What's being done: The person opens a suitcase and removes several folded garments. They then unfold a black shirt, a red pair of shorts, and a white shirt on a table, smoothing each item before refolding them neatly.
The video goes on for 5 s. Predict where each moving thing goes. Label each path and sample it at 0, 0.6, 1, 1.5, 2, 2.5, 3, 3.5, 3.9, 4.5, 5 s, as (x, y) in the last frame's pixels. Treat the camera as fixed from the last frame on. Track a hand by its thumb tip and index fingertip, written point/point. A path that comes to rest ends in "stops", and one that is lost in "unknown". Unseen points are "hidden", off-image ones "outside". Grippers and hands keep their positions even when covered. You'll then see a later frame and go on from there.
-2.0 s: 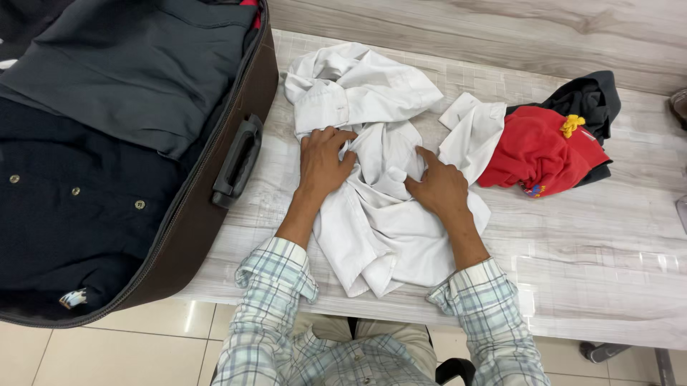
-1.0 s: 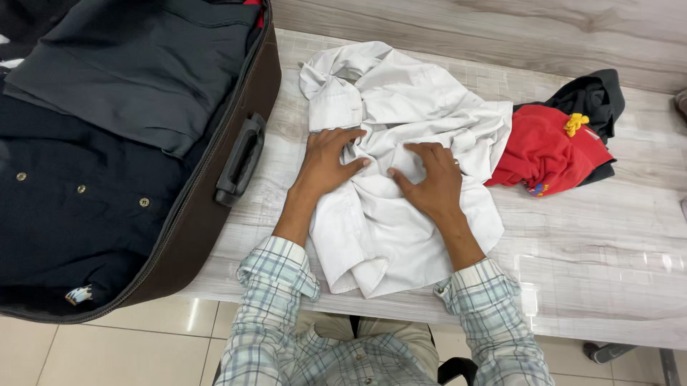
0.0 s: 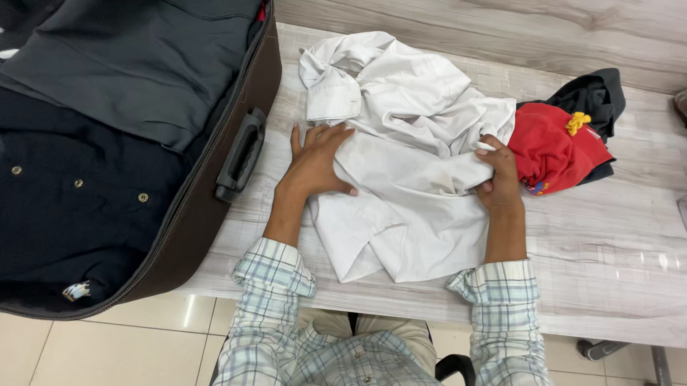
white shirt: (399, 157) (401, 153) (398, 153) (397, 153) (398, 155) (394, 166) (391, 170) (387, 181) (389, 185) (389, 195) (388, 198)
left hand: (353, 197)/(353, 134) (343, 173)/(349, 164) (333, 140)/(337, 147) (333, 132)/(338, 134) (348, 146)/(343, 136) (354, 145)/(352, 135) (360, 158)/(367, 128) (347, 142)/(344, 142) (361, 169)/(376, 134) (349, 156)/(369, 150) (348, 154)/(365, 130)
right hand: (480, 154)/(483, 153) (405, 182)/(413, 171) (403, 191)/(411, 188) (376, 213)/(391, 207) (381, 188)/(377, 180) (399, 191)/(389, 188) (406, 175)/(420, 139) (430, 161)/(433, 172) (416, 177)/(431, 149) (425, 172)/(420, 149) (428, 164)/(431, 139)

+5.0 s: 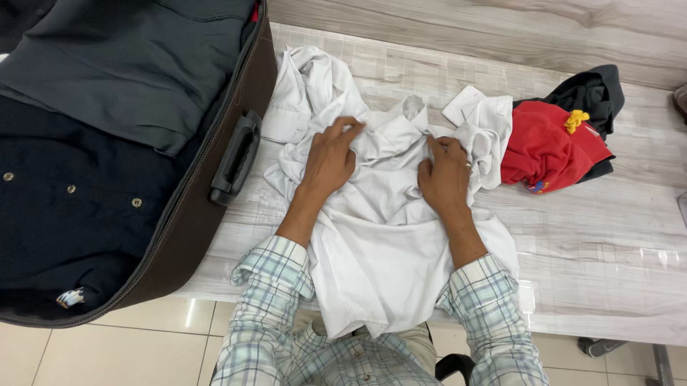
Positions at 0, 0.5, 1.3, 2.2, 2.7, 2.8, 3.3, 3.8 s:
left hand: (345, 154)/(362, 130) (347, 159)/(370, 148) (346, 156)/(364, 129) (360, 153)/(363, 140) (365, 160)/(356, 113) (365, 158)/(365, 125) (359, 151)/(365, 135) (362, 148)/(364, 135)
right hand: (426, 162)/(429, 137) (428, 148)/(430, 137) (428, 155)/(427, 135) (427, 151)/(431, 133) (426, 145)/(447, 118) (410, 153)/(429, 122) (406, 155)/(416, 133) (412, 154)/(416, 139)

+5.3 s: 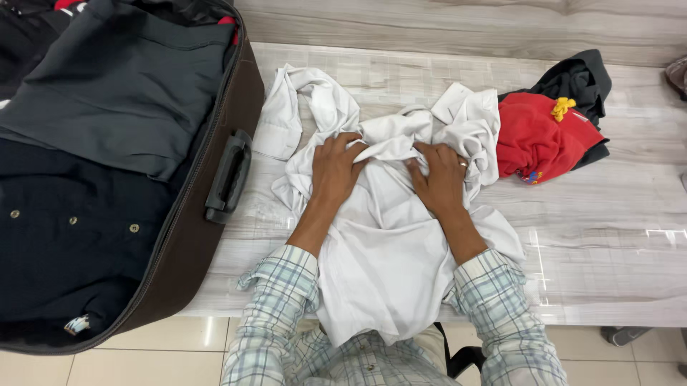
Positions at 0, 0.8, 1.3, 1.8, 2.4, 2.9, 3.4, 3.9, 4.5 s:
white shirt: (384, 202) (400, 202) (371, 177) (384, 158) (369, 139) (372, 136) (385, 122) (388, 122) (514, 90)
left hand: (367, 163)/(366, 149) (390, 213)/(386, 141) (357, 149)/(357, 128) (360, 187)/(353, 134) (369, 149)/(349, 114) (368, 151)/(358, 127) (379, 155)/(346, 111) (343, 132)/(357, 120) (350, 127)/(361, 116)
right hand: (408, 166)/(415, 146) (423, 163)/(428, 142) (389, 211)/(395, 148) (415, 159)/(418, 123) (375, 171)/(391, 124) (378, 184)/(401, 114) (387, 156)/(416, 111) (390, 161)/(421, 107) (496, 107)/(534, 96)

